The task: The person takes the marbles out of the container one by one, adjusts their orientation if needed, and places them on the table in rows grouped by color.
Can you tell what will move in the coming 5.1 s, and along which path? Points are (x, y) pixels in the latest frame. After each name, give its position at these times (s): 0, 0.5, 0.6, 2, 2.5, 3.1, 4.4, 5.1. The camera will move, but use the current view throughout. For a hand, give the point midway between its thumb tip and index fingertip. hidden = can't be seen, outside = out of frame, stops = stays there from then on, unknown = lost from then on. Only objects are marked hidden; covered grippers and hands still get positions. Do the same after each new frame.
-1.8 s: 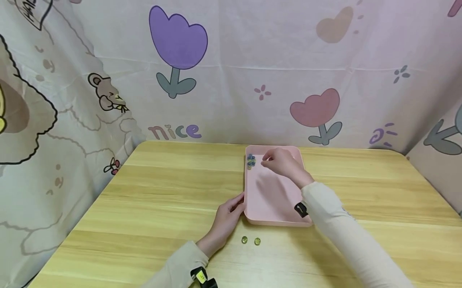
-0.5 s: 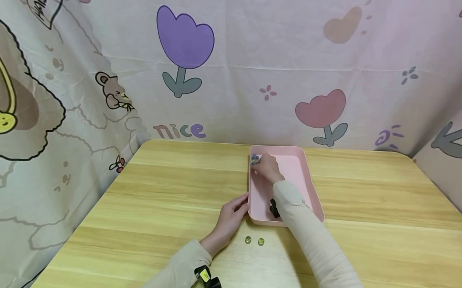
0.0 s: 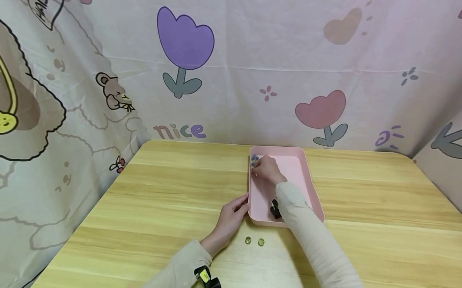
yellow glass marble: (253, 169) (254, 168) (254, 168) (253, 159) (260, 153) (255, 151) (265, 163) (275, 173)
right hand: (250, 173) (251, 168) (251, 168) (250, 159) (256, 154) (250, 152) (262, 166) (271, 175)

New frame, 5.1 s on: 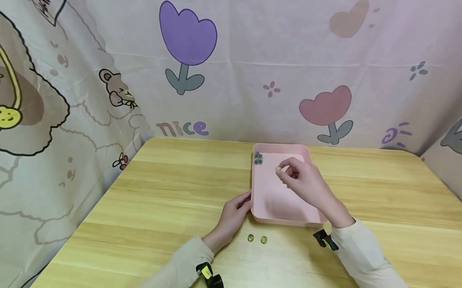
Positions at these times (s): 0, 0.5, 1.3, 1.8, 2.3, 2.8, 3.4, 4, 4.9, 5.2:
yellow glass marble: (279, 170) (279, 175) (277, 191) (277, 195) (280, 202) (275, 213) (278, 221) (280, 238) (277, 240) (277, 241)
right hand: (275, 172) (276, 180) (272, 196) (273, 200) (276, 208) (272, 219) (275, 227) (278, 247) (273, 246) (273, 246)

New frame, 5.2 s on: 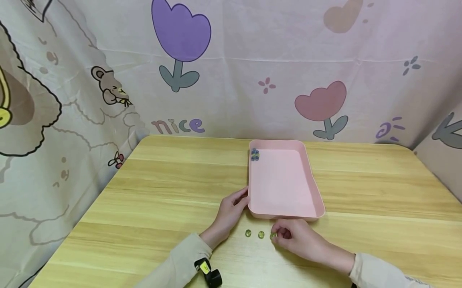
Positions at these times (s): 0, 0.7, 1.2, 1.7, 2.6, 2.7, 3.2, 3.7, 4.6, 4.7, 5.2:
right hand: (269, 241) (269, 240) (270, 240) (273, 239) (286, 221) (289, 218) (292, 210) (295, 198) (292, 193) (292, 189) (279, 162)

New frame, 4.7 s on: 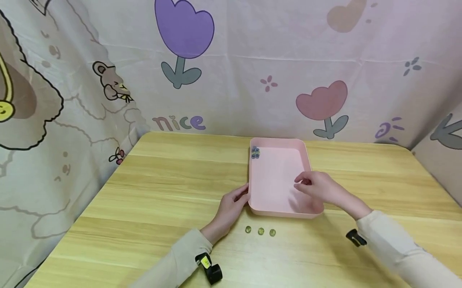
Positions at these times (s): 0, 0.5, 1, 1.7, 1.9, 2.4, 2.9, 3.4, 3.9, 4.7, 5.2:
yellow glass marble: (257, 153) (257, 153) (257, 153) (257, 153) (257, 153) (257, 152) (260, 151) (266, 149) (279, 144) (286, 159) (279, 168)
right hand: (292, 187) (280, 160) (263, 152) (255, 155) (255, 155) (256, 154) (259, 152) (262, 150) (276, 145) (282, 162) (276, 171)

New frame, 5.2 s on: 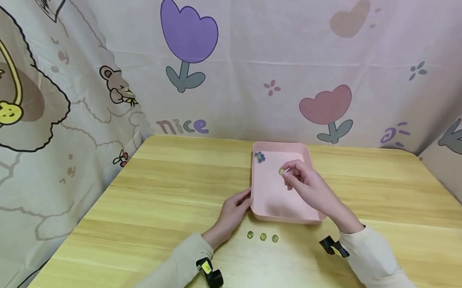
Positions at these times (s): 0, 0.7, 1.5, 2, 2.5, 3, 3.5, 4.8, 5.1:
yellow glass marble: (282, 171) (282, 186) (286, 196) (290, 197) (293, 208) (299, 216) (296, 222) (288, 239) (287, 239)
right hand: (279, 175) (279, 192) (282, 199) (286, 203) (291, 212) (297, 220) (294, 228) (285, 241) (284, 241)

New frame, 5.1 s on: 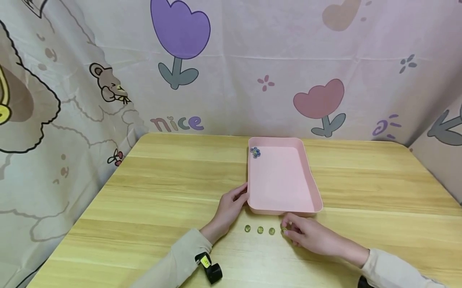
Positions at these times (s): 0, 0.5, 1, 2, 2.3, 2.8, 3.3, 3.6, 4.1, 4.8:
right hand: (280, 235) (280, 235) (280, 235) (284, 235) (289, 239) (293, 239) (281, 190) (267, 163) (255, 151) (250, 152)

